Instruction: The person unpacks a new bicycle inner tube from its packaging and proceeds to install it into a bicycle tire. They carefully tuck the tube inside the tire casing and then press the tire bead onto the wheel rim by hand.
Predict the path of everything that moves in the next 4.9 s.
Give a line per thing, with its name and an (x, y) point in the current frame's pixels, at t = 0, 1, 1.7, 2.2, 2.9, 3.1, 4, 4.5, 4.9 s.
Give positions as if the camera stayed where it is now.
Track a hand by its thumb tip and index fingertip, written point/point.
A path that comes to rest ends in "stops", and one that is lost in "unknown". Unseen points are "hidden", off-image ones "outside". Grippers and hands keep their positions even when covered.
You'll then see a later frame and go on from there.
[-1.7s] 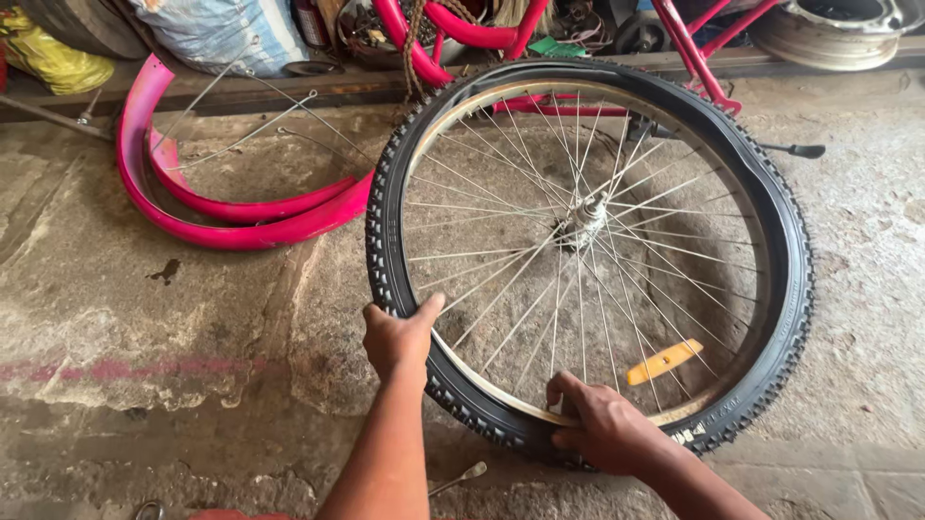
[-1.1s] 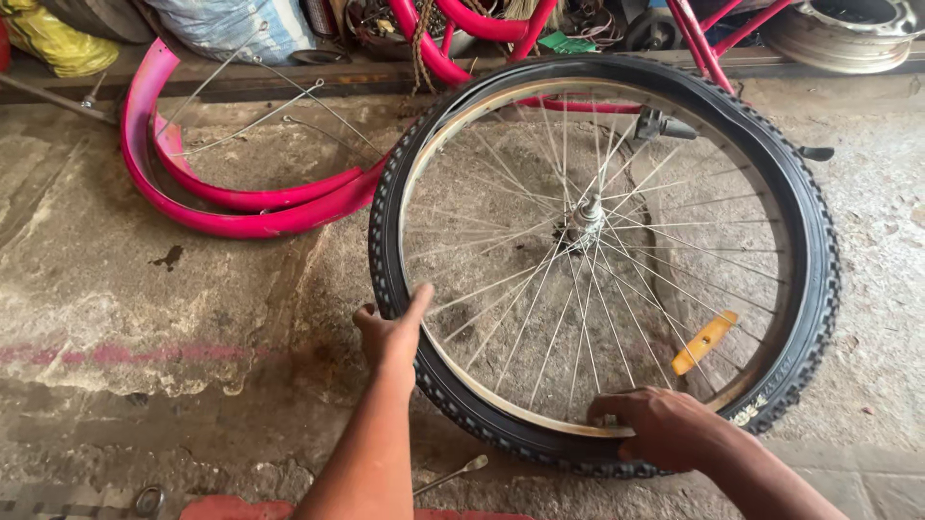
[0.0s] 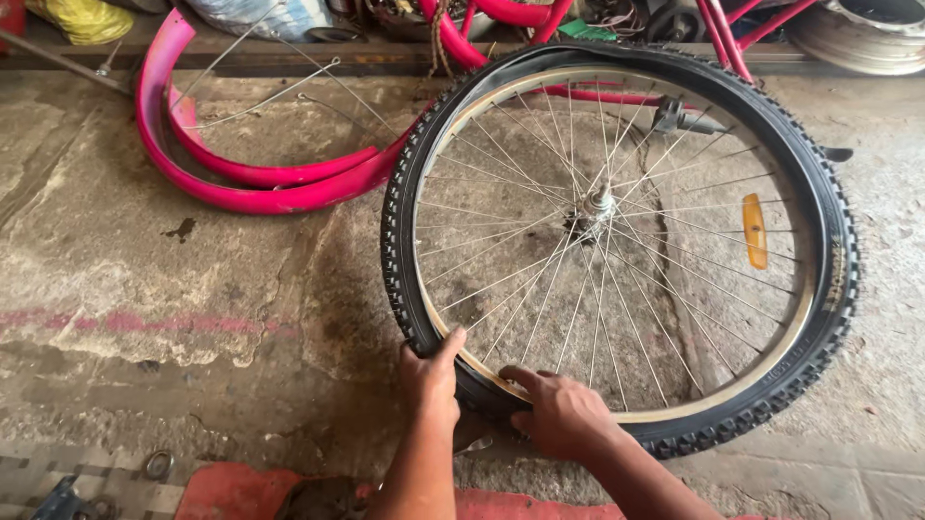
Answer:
left hand: (460, 326)/(434, 326) (463, 310)/(424, 337) (425, 294)/(409, 316) (455, 305)/(409, 308) (441, 393)/(468, 291) (422, 333)/(455, 308) (452, 308)/(389, 323) (458, 313)/(431, 313) (446, 317)/(434, 313)
right hand: (512, 421)/(505, 371) (519, 427)/(523, 389) (540, 421)/(550, 395) (527, 409)/(527, 401) (512, 423)/(532, 365) (495, 435)/(516, 375) (496, 386)/(499, 350) (507, 388)/(520, 352) (499, 391)/(518, 383)

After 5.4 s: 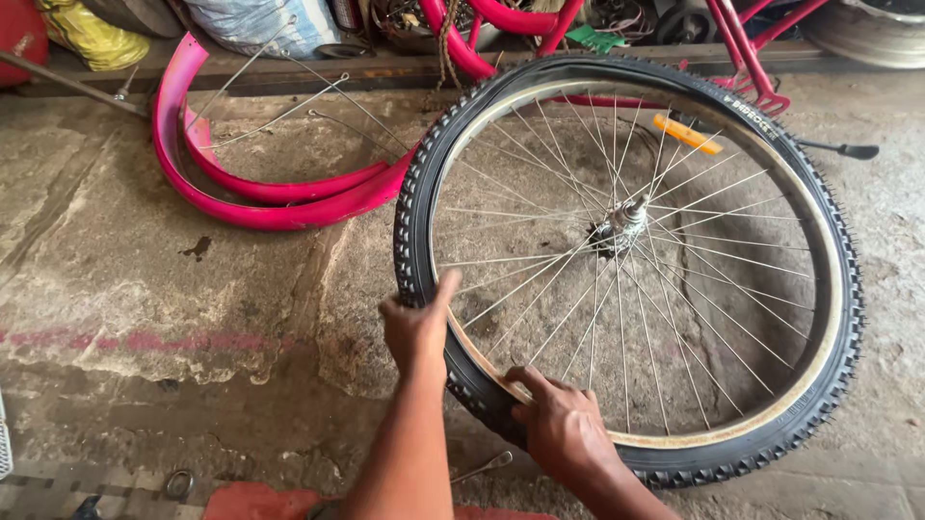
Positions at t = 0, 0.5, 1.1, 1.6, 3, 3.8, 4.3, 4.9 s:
left hand: (457, 285)/(401, 310) (471, 354)/(465, 363) (472, 431)/(487, 362) (466, 314)/(413, 322) (474, 352)/(434, 338) (487, 389)/(482, 321) (465, 423)/(482, 375) (489, 448)/(505, 388)
right hand: (516, 406)/(506, 374) (548, 388)/(542, 368) (503, 467)/(530, 399) (502, 431)/(511, 387) (522, 436)/(525, 402) (521, 438)/(537, 386) (512, 455)/(525, 405) (579, 415)/(559, 366)

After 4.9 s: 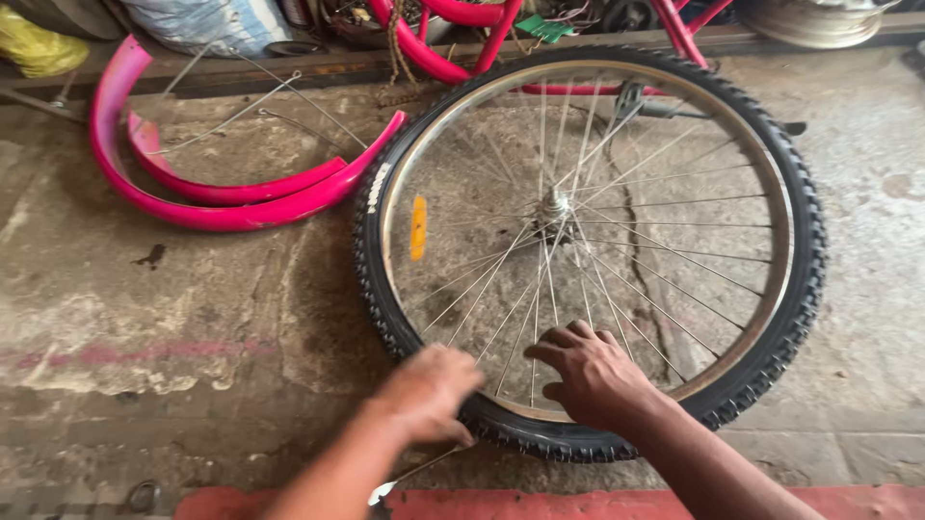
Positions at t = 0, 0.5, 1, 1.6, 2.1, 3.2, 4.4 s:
left hand: (461, 434)/(474, 375) (448, 400)/(464, 391) (448, 412)/(448, 382) (446, 408)/(441, 359) (456, 401)/(455, 375) (446, 415)/(453, 364) (484, 432)/(477, 385)
right hand: (544, 394)/(523, 349) (531, 420)/(514, 346) (494, 444)/(490, 402) (499, 435)/(501, 402) (493, 440)/(498, 393) (519, 442)/(517, 407) (583, 432)/(578, 412)

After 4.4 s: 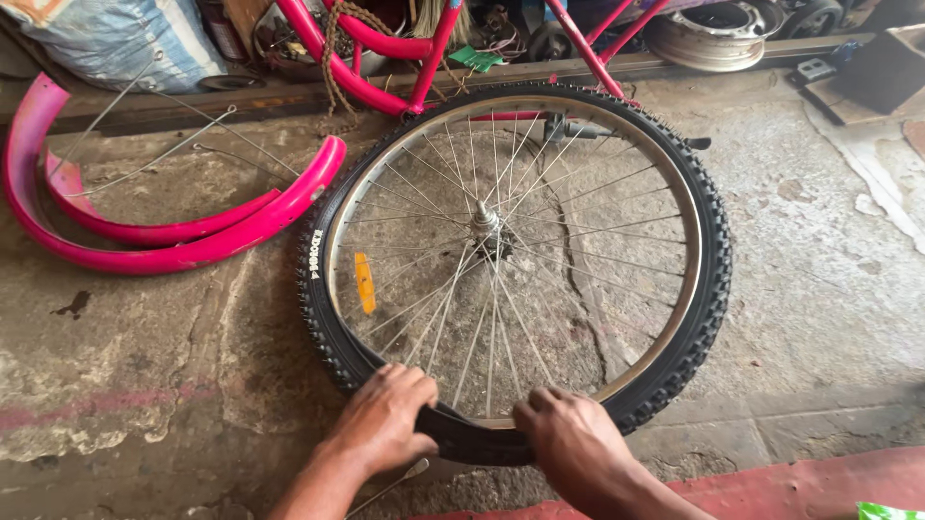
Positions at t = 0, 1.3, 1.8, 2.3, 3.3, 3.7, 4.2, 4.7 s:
left hand: (439, 455)/(430, 408) (470, 432)/(466, 404) (444, 446)/(454, 396) (383, 412)/(403, 391) (403, 373)/(372, 374) (389, 353)/(358, 349) (399, 371)/(373, 367) (392, 354)/(346, 388)
right hand: (535, 444)/(530, 425) (525, 451)/(519, 399) (489, 479)/(490, 406) (503, 459)/(506, 425) (492, 399)/(487, 380) (473, 443)/(469, 413) (419, 422)/(424, 385) (462, 425)/(467, 417)

